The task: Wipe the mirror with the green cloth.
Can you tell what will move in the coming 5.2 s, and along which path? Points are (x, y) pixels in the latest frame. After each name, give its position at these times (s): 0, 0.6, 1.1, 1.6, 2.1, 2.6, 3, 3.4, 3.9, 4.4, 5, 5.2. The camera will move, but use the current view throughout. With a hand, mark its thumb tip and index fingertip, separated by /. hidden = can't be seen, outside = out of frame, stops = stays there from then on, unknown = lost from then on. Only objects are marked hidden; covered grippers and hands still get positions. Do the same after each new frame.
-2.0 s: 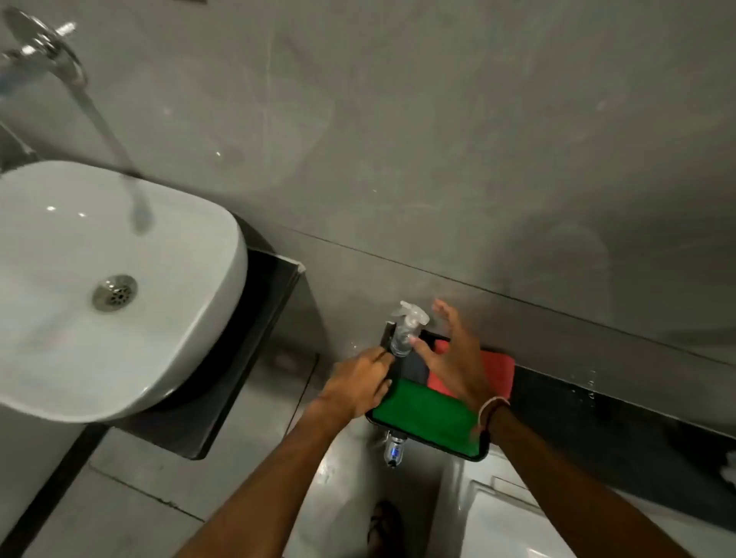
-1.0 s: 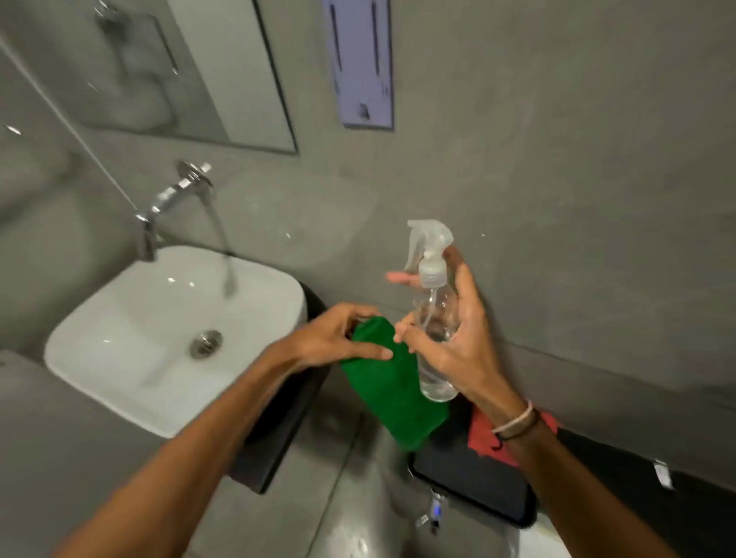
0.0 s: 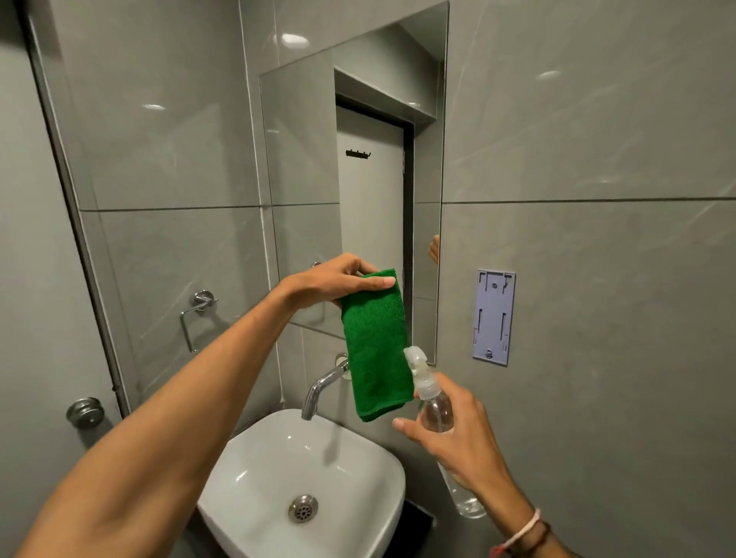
green cloth: (377, 345) (421, 416) outside outside (449, 433) (371, 313) (421, 91) (360, 70) (288, 229) (321, 268) (414, 70) (344, 193)
clear spray bottle: (442, 431) outside outside outside outside hidden hidden hidden hidden hidden hidden hidden
left hand: (389, 280)/(386, 299) (434, 356)/(429, 368) (469, 513)/(467, 527) (477, 537)/(466, 541) (468, 354)/(466, 364) (336, 300)/(370, 283) (427, 83)/(409, 42) (369, 58)/(362, 23) (282, 219)/(267, 208) (312, 255)/(300, 255) (425, 71)/(424, 31) (349, 194)/(337, 170)
right hand: (389, 423)/(412, 399) (456, 538)/(471, 508) outside outside (451, 412)/(444, 401) (367, 280)/(391, 265) (450, 121)/(461, 73) (448, 118)/(455, 67) stops

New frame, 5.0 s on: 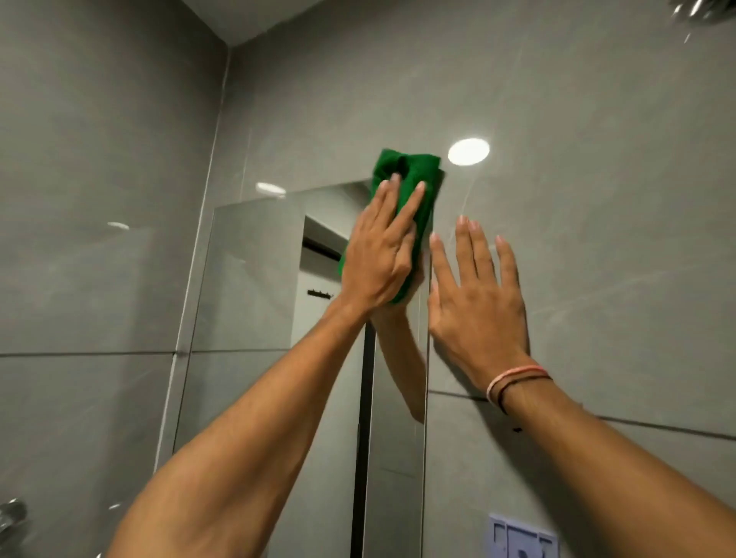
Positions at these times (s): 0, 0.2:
green cloth: (394, 222) (288, 356)
left hand: (407, 226)/(407, 187) (296, 357)/(284, 322)

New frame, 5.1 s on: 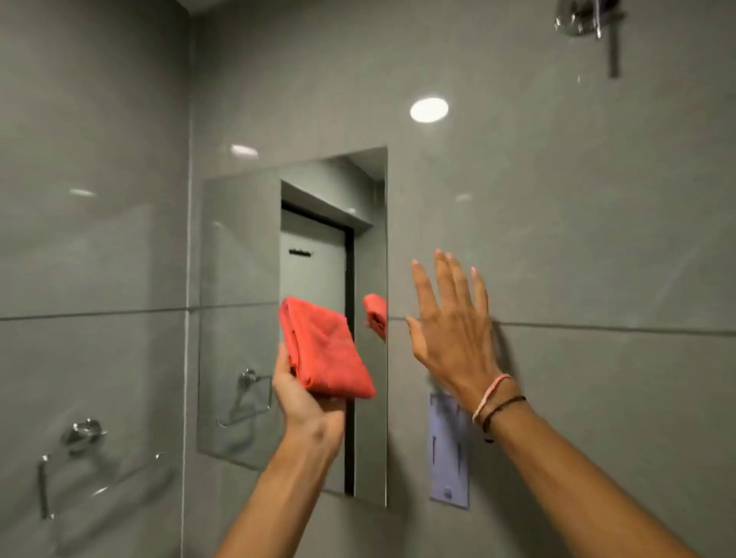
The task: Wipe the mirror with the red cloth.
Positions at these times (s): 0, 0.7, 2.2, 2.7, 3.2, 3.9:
red cloth: (324, 350) (369, 202) (231, 413) (364, 175) (281, 393) (341, 236)
left hand: (289, 337)/(321, 319) (381, 203)/(381, 170) (232, 413)/(214, 415) (375, 181)/(366, 150) (293, 401)/(273, 379) (363, 235)/(333, 221)
right hand: (411, 322)/(421, 264) (388, 236)/(398, 192) (389, 238)/(392, 197) (387, 236)/(393, 192) (387, 234)/(391, 193) (410, 217)/(416, 184)

